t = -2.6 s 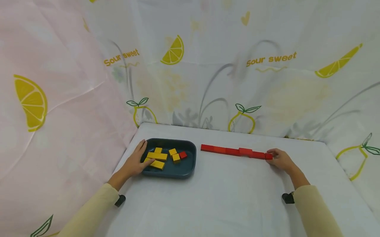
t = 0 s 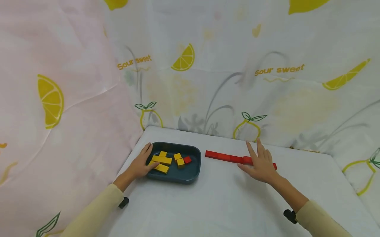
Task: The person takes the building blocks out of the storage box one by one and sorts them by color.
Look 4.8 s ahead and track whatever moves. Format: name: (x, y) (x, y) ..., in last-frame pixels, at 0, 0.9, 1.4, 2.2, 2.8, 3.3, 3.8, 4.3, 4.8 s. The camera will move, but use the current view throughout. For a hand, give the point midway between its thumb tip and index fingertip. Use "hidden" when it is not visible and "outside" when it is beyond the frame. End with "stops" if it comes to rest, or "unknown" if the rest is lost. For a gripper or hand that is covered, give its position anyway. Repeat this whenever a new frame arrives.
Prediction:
small red cube: (187, 160) (187, 160) (187, 160) hidden hidden (180, 160) (178, 160) (178, 157) (177, 153)
right hand: (240, 155) (202, 153) (184, 155) (175, 162) (175, 164) (171, 165) (170, 165) (169, 158) (168, 153)

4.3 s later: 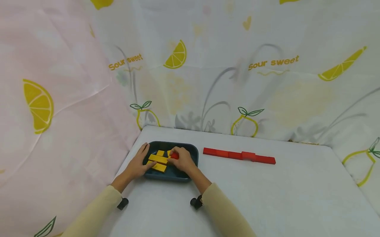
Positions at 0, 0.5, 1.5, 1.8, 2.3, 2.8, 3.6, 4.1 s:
small red cube: (175, 156) (173, 152) (202, 166) (223, 170) (247, 173) (265, 176) (284, 172) (280, 163)
right hand: (165, 158) (164, 152) (195, 168) (216, 172) (241, 175) (261, 179) (280, 175) (277, 166)

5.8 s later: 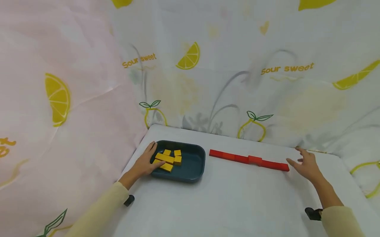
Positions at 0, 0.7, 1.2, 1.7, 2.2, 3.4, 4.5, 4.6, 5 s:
long yellow block: (164, 166) (164, 166) (164, 166) (164, 166) (163, 166) (174, 155) (218, 166) stops
right hand: (284, 152) (200, 157) (166, 164) (161, 168) (160, 168) (173, 156) (216, 168) stops

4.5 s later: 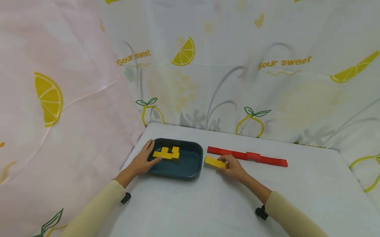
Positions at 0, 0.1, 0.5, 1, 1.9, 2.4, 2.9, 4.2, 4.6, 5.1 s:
right hand: (214, 165) (213, 166) (213, 167) (214, 166) (214, 166) (213, 157) (192, 155) (158, 161) stops

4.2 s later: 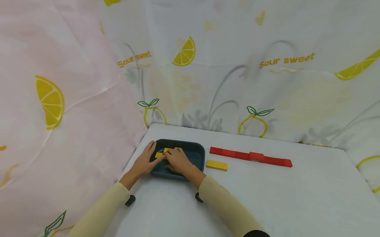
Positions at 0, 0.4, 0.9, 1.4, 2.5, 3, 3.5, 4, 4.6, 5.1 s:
long yellow block: (162, 155) (163, 156) (162, 159) (164, 154) (168, 150) (184, 152) (219, 159) (237, 171) stops
right hand: (160, 161) (161, 161) (162, 161) (162, 153) (164, 151) (182, 154) (216, 162) (235, 173) stops

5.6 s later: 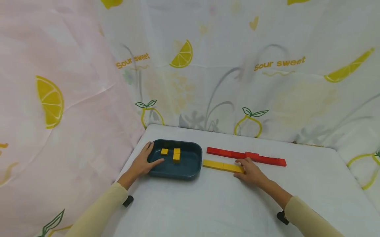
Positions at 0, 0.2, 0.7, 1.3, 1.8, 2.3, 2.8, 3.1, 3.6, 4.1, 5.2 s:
small yellow cube: (176, 157) (176, 157) (176, 157) (176, 157) (176, 157) (176, 157) (175, 159) (174, 158) (176, 154) (187, 149) (252, 167)
right hand: (232, 170) (229, 165) (197, 160) (170, 153) (161, 154) (164, 158) (167, 162) (166, 160) (167, 155) (178, 152) (246, 169)

